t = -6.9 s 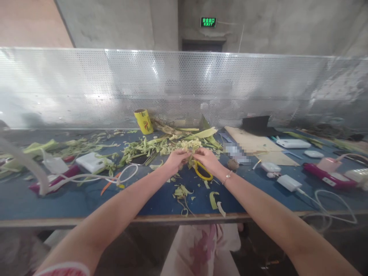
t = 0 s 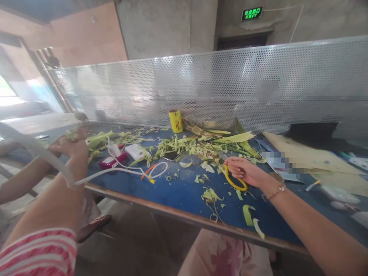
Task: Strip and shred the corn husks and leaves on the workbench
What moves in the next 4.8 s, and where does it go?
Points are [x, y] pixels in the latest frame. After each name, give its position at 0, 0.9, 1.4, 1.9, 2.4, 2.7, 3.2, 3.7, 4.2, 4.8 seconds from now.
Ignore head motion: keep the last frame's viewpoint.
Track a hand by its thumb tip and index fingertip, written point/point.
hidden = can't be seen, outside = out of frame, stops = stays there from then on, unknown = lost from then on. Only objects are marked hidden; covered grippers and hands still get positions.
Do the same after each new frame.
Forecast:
small shredded husk bundle: hidden [117, 113] [214, 157] [218, 150] [217, 153] [216, 154] [215, 154] [214, 153] [216, 157] [216, 157]
right hand: [228, 164]/[226, 166] [228, 161]/[225, 164] [227, 161]/[219, 158] [225, 154]/[222, 155] [221, 166]/[215, 159] [220, 162]/[217, 161] [217, 164]/[216, 163] [218, 168]/[216, 166] [217, 169]/[219, 172] [219, 167]/[220, 173]

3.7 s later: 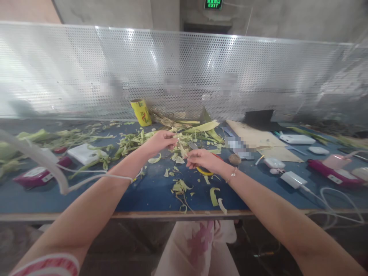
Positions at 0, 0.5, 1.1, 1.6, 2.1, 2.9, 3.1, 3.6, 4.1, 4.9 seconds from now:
left hand: [181, 141]/[177, 144] [184, 149]/[183, 151] [184, 148]/[184, 148] [178, 149]/[186, 142] [178, 149]/[185, 143] [183, 153]/[181, 147] [183, 154]/[184, 148] [183, 157]/[185, 153] [180, 152]/[187, 143] [184, 150]/[184, 146]
right hand: [187, 161]/[185, 159] [185, 161]/[187, 165] [187, 160]/[189, 166] [187, 159]/[189, 164] [186, 159]/[189, 165] [186, 161]/[188, 164] [185, 161]/[186, 163] [184, 161]/[184, 163] [185, 158]/[189, 157] [186, 154]/[186, 157]

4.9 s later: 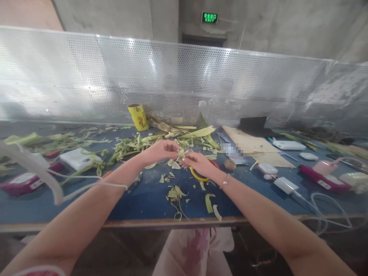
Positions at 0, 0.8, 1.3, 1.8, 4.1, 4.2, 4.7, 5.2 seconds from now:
pale green corn husk: [200, 133] [200, 133] [200, 133] [200, 133] [200, 133] [200, 133] [192, 133] [177, 121]
left hand: [180, 155]/[180, 151] [180, 151]/[179, 151] [178, 149]/[177, 149] [171, 144]/[171, 145] [69, 100]/[80, 102] [103, 107]/[107, 108] [164, 129]/[167, 130] [174, 125]/[174, 128]
right hand: [182, 159]/[182, 162] [184, 158]/[185, 159] [184, 159]/[183, 161] [186, 158]/[190, 166] [188, 158]/[185, 160] [190, 154]/[187, 151] [199, 133]/[195, 132] [186, 123]/[181, 125]

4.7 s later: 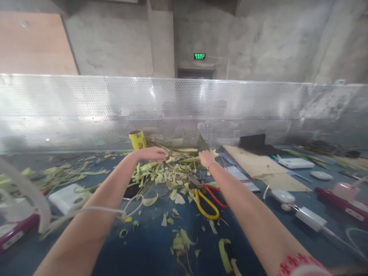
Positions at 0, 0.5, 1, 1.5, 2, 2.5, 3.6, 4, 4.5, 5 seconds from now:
pale green corn husk: [195, 158] [181, 150] [178, 151] [178, 155] [151, 143] [159, 161] [160, 164] stops
dark green corn leaf: [203, 143] [203, 143] [203, 143] [203, 143] [203, 143] hidden [171, 143] [172, 147] [176, 152] [170, 144]
left hand: [168, 158]/[170, 158] [177, 154]/[177, 156] [172, 149]/[172, 153] [174, 160]/[171, 154] [153, 146]/[146, 143] [162, 158]/[160, 156] [178, 148]/[174, 146] [176, 150]/[176, 146] [175, 154]/[178, 146] [168, 143]/[172, 141]
right hand: [203, 157]/[199, 157] [190, 150]/[184, 153] [189, 155]/[187, 157] [187, 168]/[184, 164] [202, 162]/[202, 157] unknown

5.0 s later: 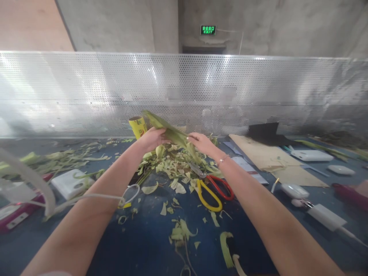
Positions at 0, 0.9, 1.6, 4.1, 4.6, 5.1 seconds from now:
dry brown corn husk: hidden hidden [170, 139] [171, 131] [164, 136] [159, 129]
left hand: [167, 130]/[172, 127] [163, 130]/[167, 129] [132, 116]/[131, 114] unknown
right hand: [188, 138]/[186, 141] [191, 156]/[190, 156] [194, 148]/[192, 143] [197, 136]/[200, 143] [185, 151]/[191, 155] [180, 146]/[185, 149]

